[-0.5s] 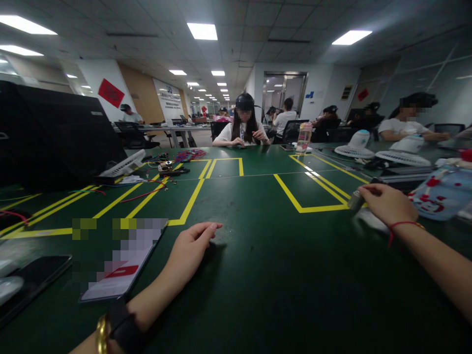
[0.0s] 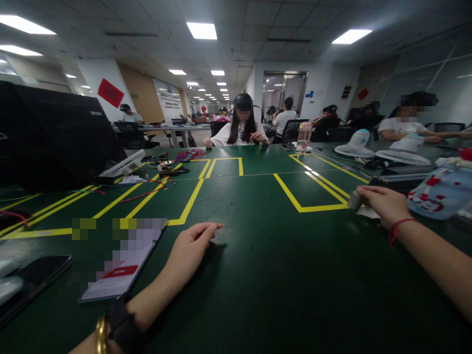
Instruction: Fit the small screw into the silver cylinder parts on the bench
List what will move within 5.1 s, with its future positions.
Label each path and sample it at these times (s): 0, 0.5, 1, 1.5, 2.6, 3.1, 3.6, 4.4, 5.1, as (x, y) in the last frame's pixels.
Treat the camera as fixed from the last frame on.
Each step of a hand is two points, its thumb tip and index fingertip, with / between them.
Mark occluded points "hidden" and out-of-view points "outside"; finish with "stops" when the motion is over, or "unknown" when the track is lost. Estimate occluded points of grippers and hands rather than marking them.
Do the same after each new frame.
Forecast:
silver metal cylinder: (355, 201) (355, 201) (304, 204) (264, 259) (351, 196) stops
left hand: (218, 224)/(222, 225) (218, 225)/(223, 227) (218, 226)/(222, 228) (260, 257)/(267, 251) (219, 225)/(224, 227) (219, 226)/(223, 230) (221, 227)/(224, 233) stops
right hand: (358, 189)/(359, 187) (360, 192)/(359, 191) (305, 209)/(311, 198) (262, 279)/(266, 248) (338, 197)/(348, 190) (271, 264)/(265, 245) (354, 188)/(355, 189) (356, 190)/(355, 190) (344, 195)/(354, 189)

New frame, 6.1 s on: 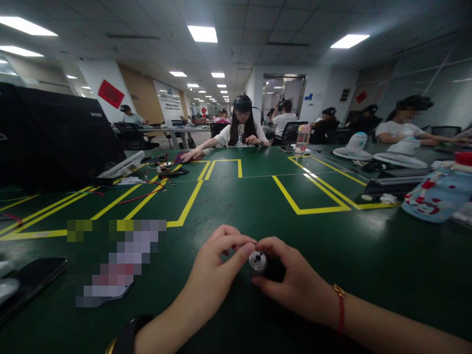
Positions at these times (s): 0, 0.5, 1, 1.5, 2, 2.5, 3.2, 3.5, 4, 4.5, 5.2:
silver metal cylinder: (257, 263) (288, 220) (350, 201) (350, 201) (350, 201) (350, 201) (340, 196) (260, 258) (259, 267) (276, 258) (358, 199)
small dark screw: (257, 258) (255, 270) (254, 272) hidden hidden hidden hidden (265, 247) hidden hidden (255, 279)
left hand: (251, 245)/(258, 245) (251, 264)/(257, 257) (214, 225)/(217, 226) (217, 228)/(219, 227) (219, 229)/(221, 229) (219, 229)/(221, 230) (219, 230)/(222, 231) (220, 232)/(224, 231) (262, 262)/(268, 257) (254, 272)/(257, 269) (211, 221)/(215, 223)
right hand: (261, 282)/(258, 252) (289, 224)/(293, 209) (336, 197)/(357, 188) (279, 232)/(275, 232) (355, 191)/(353, 192) (355, 191)/(354, 192) (333, 196)/(343, 189) (266, 263)/(264, 244) (258, 287)/(259, 248) (273, 264)/(276, 247) (347, 198)/(365, 190)

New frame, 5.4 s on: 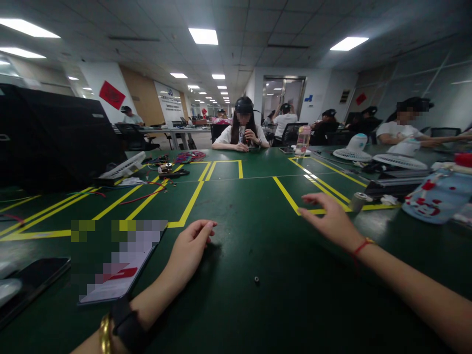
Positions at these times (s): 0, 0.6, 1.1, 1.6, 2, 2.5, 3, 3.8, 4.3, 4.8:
silver metal cylinder: (358, 202) (358, 202) (358, 202) (358, 202) (358, 202) (358, 202) (358, 202) (261, 261) (262, 262) (279, 242)
small dark screw: (257, 280) hidden hidden hidden hidden hidden hidden (262, 255) (260, 261) (258, 267)
left hand: (214, 223)/(218, 225) (215, 225)/(219, 228) (216, 226)/(220, 229) (216, 227)/(220, 231) (216, 227)/(220, 232) (218, 228)/(222, 233) (218, 229)/(222, 233) (223, 230)/(227, 234) (259, 249)/(262, 251) (257, 274)/(260, 272)
right hand: (304, 216)/(308, 202) (345, 190)/(344, 188) (360, 192)/(361, 193) (361, 193)/(363, 193) (363, 191)/(365, 191) (362, 193)/(362, 192) (362, 194)/(362, 191) (265, 276)/(263, 257) (262, 281)/(260, 250) (277, 249)/(282, 231)

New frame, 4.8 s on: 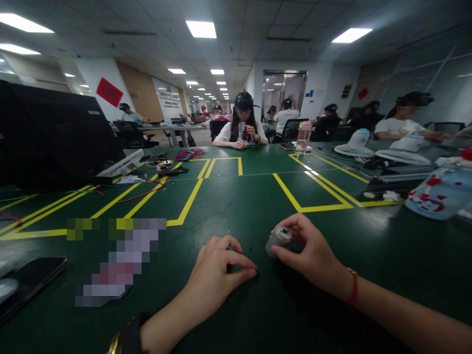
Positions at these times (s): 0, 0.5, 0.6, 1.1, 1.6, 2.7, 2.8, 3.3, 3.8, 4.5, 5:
silver metal cylinder: (279, 241) (349, 201) (358, 196) (355, 198) (355, 198) (350, 197) (325, 197) (258, 259) (262, 261) (357, 195) (360, 198)
small dark screw: (258, 266) (256, 272) (256, 272) hidden hidden hidden hidden (259, 252) (262, 256) (256, 273) (256, 273)
left hand: (257, 273)/(259, 271) (212, 222)/(216, 223) (213, 222)/(216, 224) (216, 225)/(219, 226) (216, 225)/(219, 226) (219, 226)/(221, 227) (219, 227)/(222, 227) (229, 233)/(233, 231) (249, 244)/(252, 243) (225, 229)/(230, 227) (214, 223)/(217, 225)

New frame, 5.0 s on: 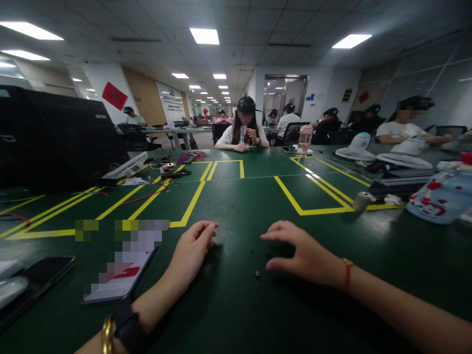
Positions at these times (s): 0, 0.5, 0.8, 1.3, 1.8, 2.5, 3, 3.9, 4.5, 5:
silver metal cylinder: (361, 202) (361, 202) (361, 202) (361, 202) (361, 202) (268, 255) (263, 264) (304, 205) (354, 202) (354, 202)
small dark screw: (257, 274) hidden hidden hidden hidden (271, 248) (262, 258) (258, 278) (258, 278) hidden
left hand: (216, 224)/(219, 226) (220, 226)/(222, 229) (220, 227)/(222, 230) (220, 227)/(223, 231) (220, 228)/(223, 231) (224, 231)/(223, 237) (258, 252)/(265, 254) (253, 262)/(257, 259) (219, 226)/(222, 230) (220, 228)/(224, 233)
right hand: (277, 258)/(270, 238) (356, 188)/(356, 189) (364, 193)/(364, 193) (364, 192)/(365, 192) (366, 193)/(368, 193) (271, 269)/(273, 247) (263, 285)/(266, 252) (304, 209)/(310, 197) (302, 221)/(306, 208) (339, 190)/(339, 190)

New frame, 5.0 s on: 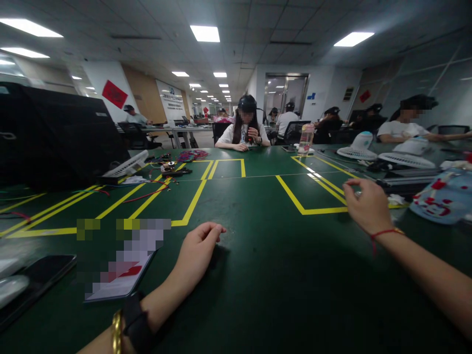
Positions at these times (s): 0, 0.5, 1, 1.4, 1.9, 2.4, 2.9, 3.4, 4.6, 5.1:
silver metal cylinder: (356, 202) (356, 202) (356, 202) (356, 202) (356, 199) (273, 252) (267, 264) (272, 263) (359, 201) (359, 201)
left hand: (222, 227)/(226, 232) (225, 228)/(227, 234) (225, 229)/(228, 235) (225, 229)/(228, 235) (225, 229)/(228, 235) (226, 230)/(229, 236) (260, 259)/(268, 254) (255, 248)/(257, 249) (221, 223)/(227, 230) (223, 223)/(229, 231)
right hand: (342, 189)/(342, 189) (363, 191)/(363, 191) (361, 192)/(361, 191) (361, 192)/(364, 192) (352, 199)/(363, 194) (277, 263)/(276, 240) (271, 285)/(268, 247) (275, 282)/(266, 258) (266, 280)/(260, 268) (368, 191)/(366, 192)

